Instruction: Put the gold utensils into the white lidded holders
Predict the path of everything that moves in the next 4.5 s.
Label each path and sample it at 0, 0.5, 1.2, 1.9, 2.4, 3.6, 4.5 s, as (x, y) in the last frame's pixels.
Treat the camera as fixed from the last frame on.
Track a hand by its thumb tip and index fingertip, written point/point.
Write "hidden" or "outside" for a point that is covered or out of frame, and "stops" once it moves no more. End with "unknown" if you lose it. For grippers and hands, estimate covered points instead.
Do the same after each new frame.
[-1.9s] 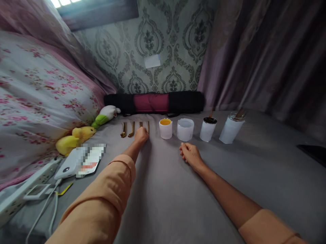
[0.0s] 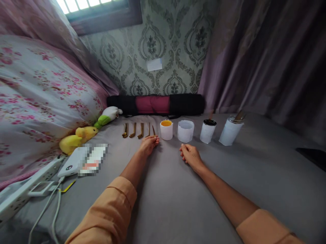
gold long-handled spoon: (153, 131) (153, 133) (157, 132) (167, 129) (174, 132) (181, 145) (185, 142)
left hand: (157, 139)/(158, 136) (159, 141)/(160, 139) (163, 144)/(164, 141) (167, 148)/(169, 144) (169, 150)/(173, 147) (169, 156)/(176, 152) (171, 153)/(174, 151)

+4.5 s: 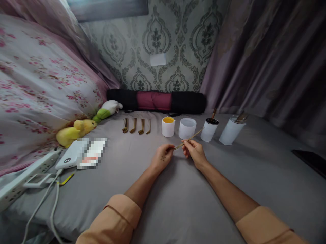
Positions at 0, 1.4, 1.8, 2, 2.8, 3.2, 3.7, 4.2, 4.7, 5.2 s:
gold long-handled spoon: (187, 140) (189, 139) (189, 140) (188, 142) (191, 143) (191, 142) (215, 126) (233, 111) (228, 109) (220, 114)
right hand: (184, 141)/(182, 142) (186, 142)/(184, 142) (187, 141)/(185, 143) (190, 138)/(188, 141) (207, 127)/(204, 131) (208, 126)/(205, 130) (236, 108)/(232, 113) (262, 93)/(252, 98) (248, 88)/(242, 93) (231, 96)/(228, 101)

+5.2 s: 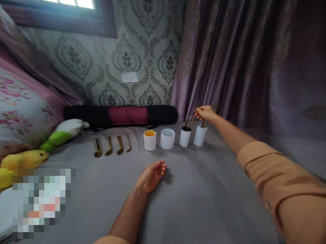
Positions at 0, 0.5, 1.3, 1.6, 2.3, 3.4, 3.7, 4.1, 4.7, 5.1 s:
right hand: (195, 109)/(194, 112) (190, 114)/(189, 118) (188, 118)/(188, 121) (189, 119)/(188, 121) (189, 115)/(188, 121) (195, 108)/(192, 114) (194, 111)/(192, 116) (186, 127)/(185, 131) (173, 147)/(173, 152) (173, 149)/(172, 154)

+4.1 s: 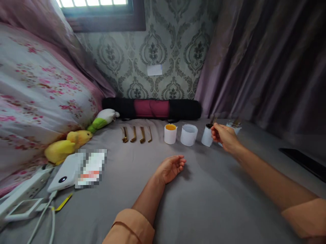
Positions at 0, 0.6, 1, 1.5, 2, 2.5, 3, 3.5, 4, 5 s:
left hand: (180, 158)/(183, 157) (181, 157)/(183, 157) (182, 157)/(184, 157) (173, 149)/(173, 150) (157, 143)/(157, 142) (152, 140)/(153, 139) (152, 140)/(152, 138) stops
right hand: (213, 124)/(212, 130) (195, 145)/(195, 150) (195, 146)/(193, 152) stops

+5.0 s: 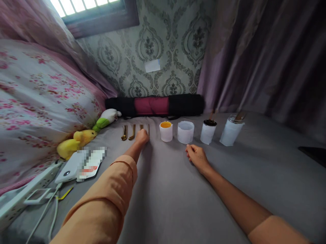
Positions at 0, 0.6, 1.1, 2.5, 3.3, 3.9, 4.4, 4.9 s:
gold long-handled spoon: hidden (149, 130) (152, 132) (154, 134) (170, 128) (183, 140) (190, 142) (191, 143)
right hand: (187, 145)/(186, 152) (187, 145)/(186, 152) (187, 145)/(186, 152) (186, 145)/(186, 152) (187, 146)/(184, 149) (184, 147)/(181, 146) stops

